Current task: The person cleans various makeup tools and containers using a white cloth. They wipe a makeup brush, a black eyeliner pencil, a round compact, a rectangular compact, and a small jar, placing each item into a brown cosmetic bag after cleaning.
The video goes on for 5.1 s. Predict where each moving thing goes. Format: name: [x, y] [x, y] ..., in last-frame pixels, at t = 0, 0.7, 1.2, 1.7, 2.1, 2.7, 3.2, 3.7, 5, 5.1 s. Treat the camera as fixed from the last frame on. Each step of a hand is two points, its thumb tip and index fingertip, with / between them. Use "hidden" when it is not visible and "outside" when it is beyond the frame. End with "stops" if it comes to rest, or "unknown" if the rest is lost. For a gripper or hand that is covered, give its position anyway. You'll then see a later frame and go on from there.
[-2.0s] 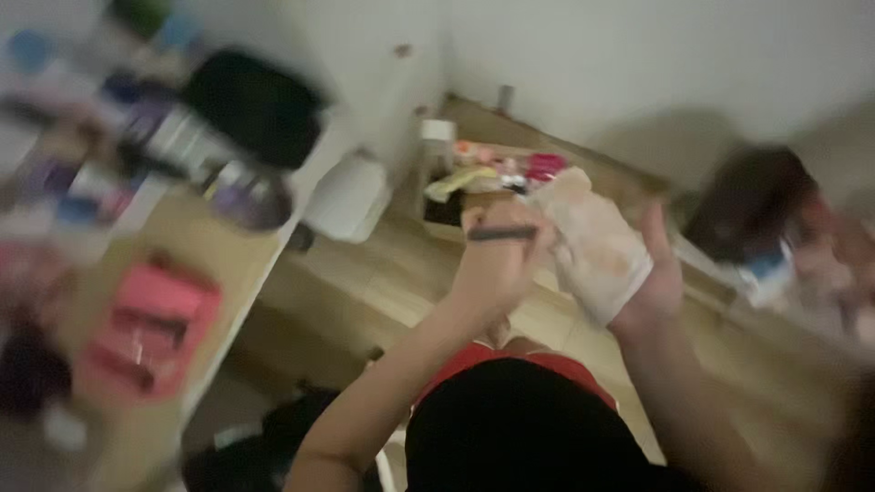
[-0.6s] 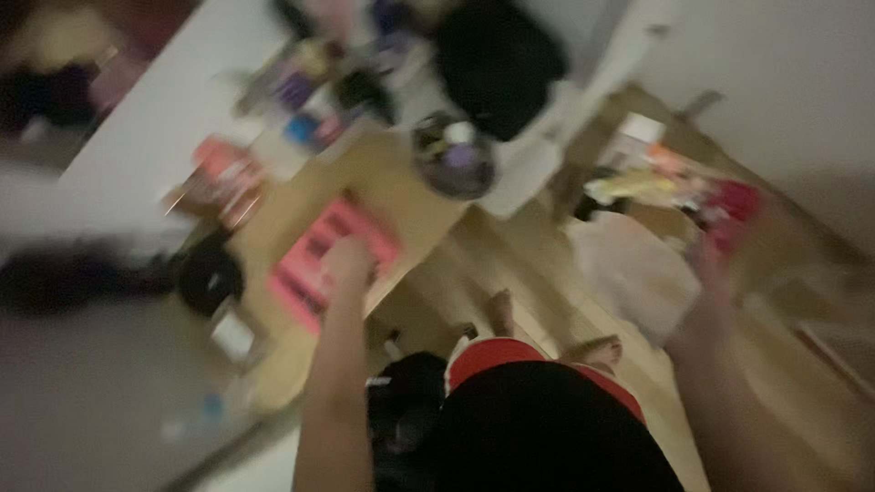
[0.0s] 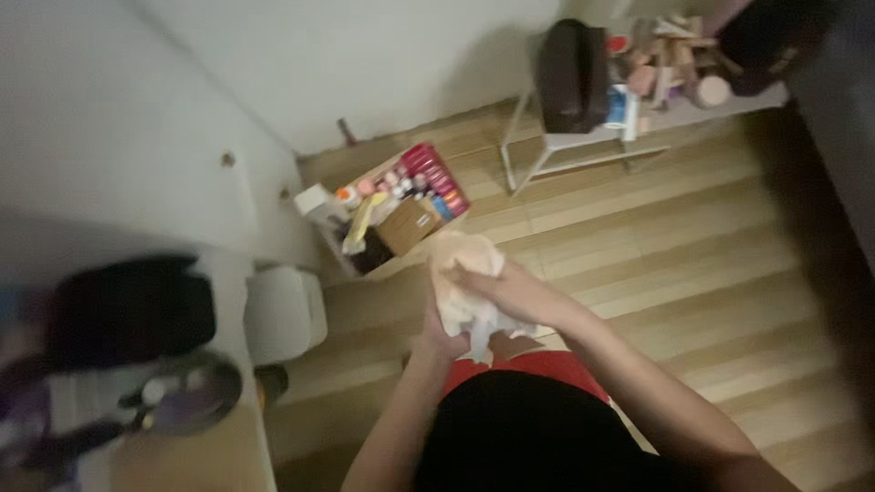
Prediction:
stained white wipe: [469, 290] [688, 261] [765, 173] [785, 181] [807, 194] [853, 71] [794, 38] [799, 45] [843, 23] outside
round pale pink compact: [711, 92] [711, 92] [711, 92] [711, 92] [711, 92] [797, 70] [743, 61] [789, 29] outside outside
left hand: [430, 269]/[482, 260] [662, 212]/[658, 222] [770, 131]/[769, 123] [773, 127]/[772, 128] [703, 128]/[715, 81] [788, 100]/[794, 42] [747, 94]/[747, 31] [782, 61]/outside outside outside
right hand: [461, 274]/[454, 270] [745, 256]/[702, 250] [786, 203]/[753, 202] [802, 186]/[780, 182] [831, 195]/[810, 186] [850, 84]/[855, 71] [763, 70]/[769, 67] [768, 65]/[779, 50] [842, 51]/[874, 26] [851, 50]/outside

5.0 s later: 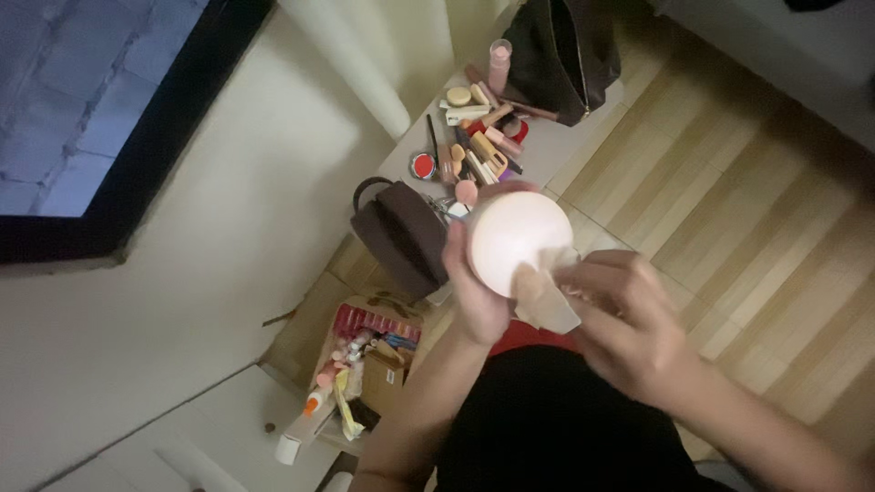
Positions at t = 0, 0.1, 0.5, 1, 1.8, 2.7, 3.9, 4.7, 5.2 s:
stained white wipe: [545, 294] [577, 249] [543, 277] [574, 231] [545, 261] [547, 262] [596, 163] [537, 238] [546, 234]
round pale pink compact: [520, 243] [535, 258] [534, 257] [544, 264] [529, 247] [511, 207] [546, 200] [536, 194] [539, 228]
left hand: [447, 219]/[528, 197] [474, 236]/[535, 202] [478, 238]/[531, 203] [492, 247]/[543, 203] [471, 223]/[537, 198] [454, 187]/[512, 171] [506, 184]/[548, 167] [468, 164]/[556, 165] [506, 207]/[534, 201]
right hand: [568, 316]/[574, 301] [577, 301]/[588, 284] [564, 288]/[562, 263] [578, 267]/[584, 230] [559, 279]/[557, 268] [562, 273]/[546, 251] [599, 173]/[598, 176] [571, 264]/[545, 240] [551, 240]/[551, 228]

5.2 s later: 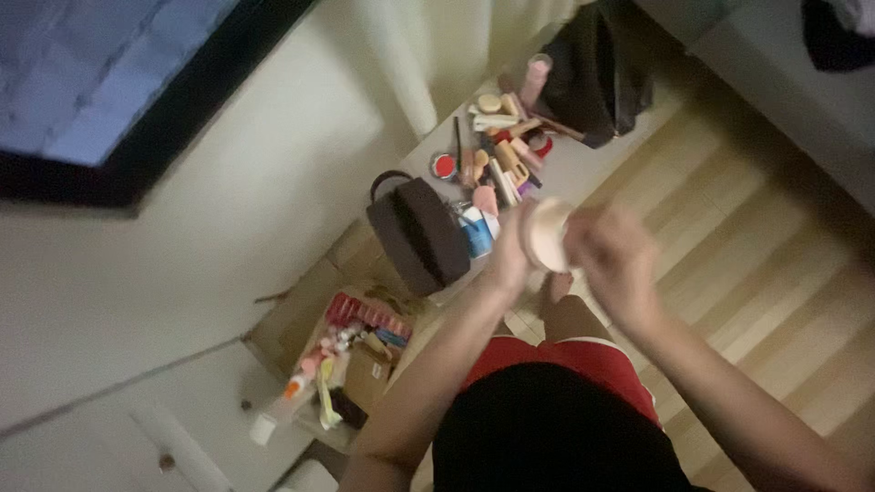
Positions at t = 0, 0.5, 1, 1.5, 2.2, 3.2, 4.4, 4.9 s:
stained white wipe: [558, 235] [543, 287] [467, 431] outside outside outside [586, 386] [610, 348]
round pale pink compact: [548, 234] [537, 255] [458, 380] outside outside outside [576, 327] [608, 289]
left hand: [519, 210]/[546, 208] [499, 243]/[529, 234] [434, 401]/[458, 361] outside outside outside [560, 352]/[561, 312] [638, 327]/[657, 284]
right hand: [562, 242]/[564, 230] [560, 288]/[560, 282] [489, 441]/[482, 438] outside outside outside [612, 300]/[557, 305] [649, 267]/[595, 262]

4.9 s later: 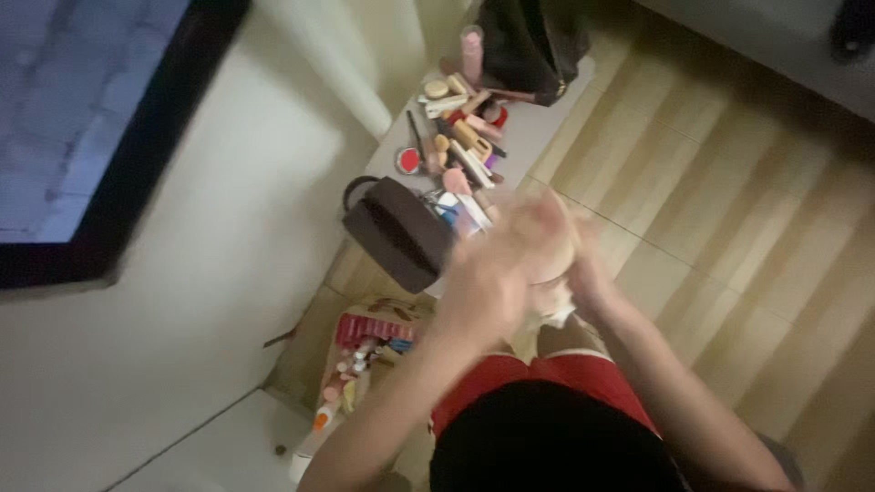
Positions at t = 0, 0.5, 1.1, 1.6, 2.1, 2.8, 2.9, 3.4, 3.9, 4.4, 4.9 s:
stained white wipe: [552, 303] [559, 275] [552, 268] [546, 263] [558, 272] [576, 283] [585, 291] [598, 306] [595, 222] [605, 261] [600, 289]
round pale pink compact: [540, 242] [551, 214] [537, 203] [533, 187] [558, 177] [547, 206] [551, 214] [581, 221] [562, 206] [495, 186] [557, 216]
beige tissue: hidden hidden hidden [511, 152] [537, 207] [511, 198] [516, 196] [547, 196] [521, 198] [526, 193] [533, 188]
left hand: [559, 276]/[569, 225] [542, 251]/[568, 206] [528, 222]/[556, 191] [544, 208]/[510, 151] [526, 244]/[514, 193] [580, 259]/[541, 181] [590, 263]/[551, 184] [622, 276]/[561, 172] [517, 244]/[540, 224] [472, 202]/[515, 174] [549, 268]/[528, 149]
right hand: [575, 209]/[524, 216] [584, 180]/[525, 198] [576, 162]/[518, 182] [592, 168]/[516, 180] [553, 223]/[590, 173] [594, 180]/[528, 195] [602, 177]/[529, 197] [643, 214]/[550, 203] [515, 260]/[606, 164] [610, 202]/[609, 150] [603, 194]/[549, 217]

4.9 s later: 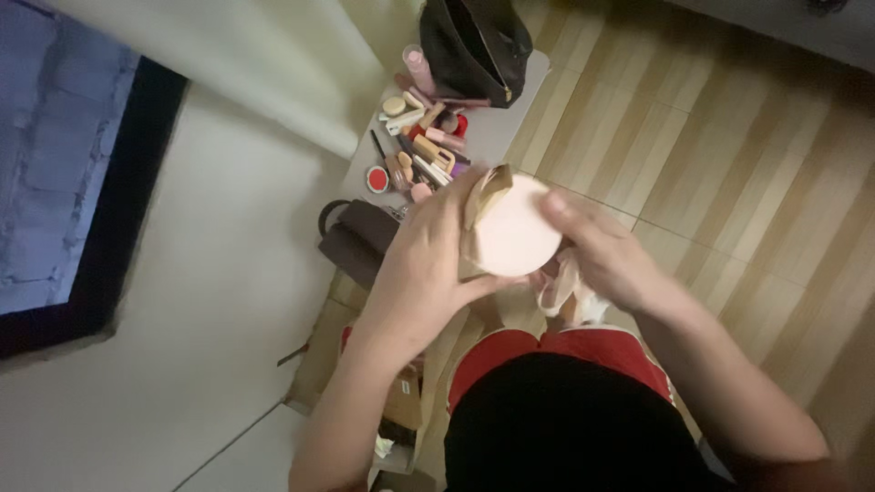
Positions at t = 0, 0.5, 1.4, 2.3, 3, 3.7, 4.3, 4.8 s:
stained white wipe: [570, 291] [565, 331] [593, 324] [586, 238] [585, 220] [569, 218] [567, 223] [513, 259]
round pale pink compact: [514, 225] [533, 249] [601, 235] [554, 169] [536, 157] [526, 188] [522, 195] [461, 245]
beige tissue: [483, 202] [483, 260] [419, 266] hidden hidden hidden [470, 209] [429, 204]
left hand: [514, 278]/[469, 166] [477, 307]/[479, 205] [404, 299]/[412, 236] [550, 193]/[548, 147] [553, 196]/[543, 152] [498, 179]/[498, 164] [464, 199]/[464, 204] [440, 243]/[444, 232]
right hand: [554, 198]/[514, 223] [561, 238]/[519, 240] [654, 235]/[620, 201] [576, 157]/[554, 174] [558, 143]/[544, 162] [531, 169]/[531, 187] [533, 179]/[527, 193] [469, 230]/[468, 241]

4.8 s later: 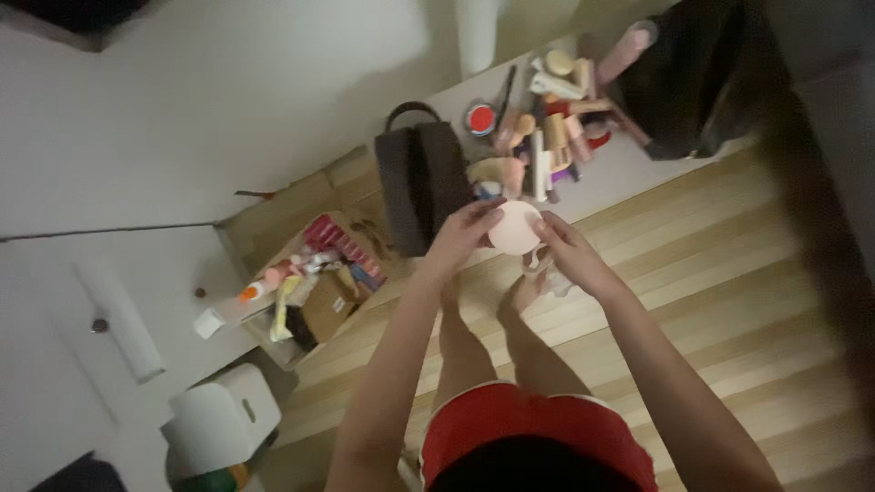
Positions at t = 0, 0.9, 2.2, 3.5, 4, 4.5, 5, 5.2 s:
stained white wipe: [552, 275] hidden hidden [624, 190] [640, 152] [626, 149] stops
round pale pink compact: [515, 227] [400, 204] [455, 216] hidden hidden hidden hidden hidden
left hand: [499, 211]/[505, 203] [396, 174]/[400, 181] [445, 199]/[452, 191] [498, 236]/[505, 222] [482, 210]/[485, 193] [472, 224]/[480, 210] [411, 216]/[414, 194] [413, 207]/[407, 185]
right hand: [537, 222]/[522, 228] [472, 218]/[472, 201] [469, 210]/[471, 200] [656, 170]/[645, 167] [635, 174]/[646, 159] [516, 234]/[522, 240] [490, 233]/[502, 224] [492, 221]/[509, 202]

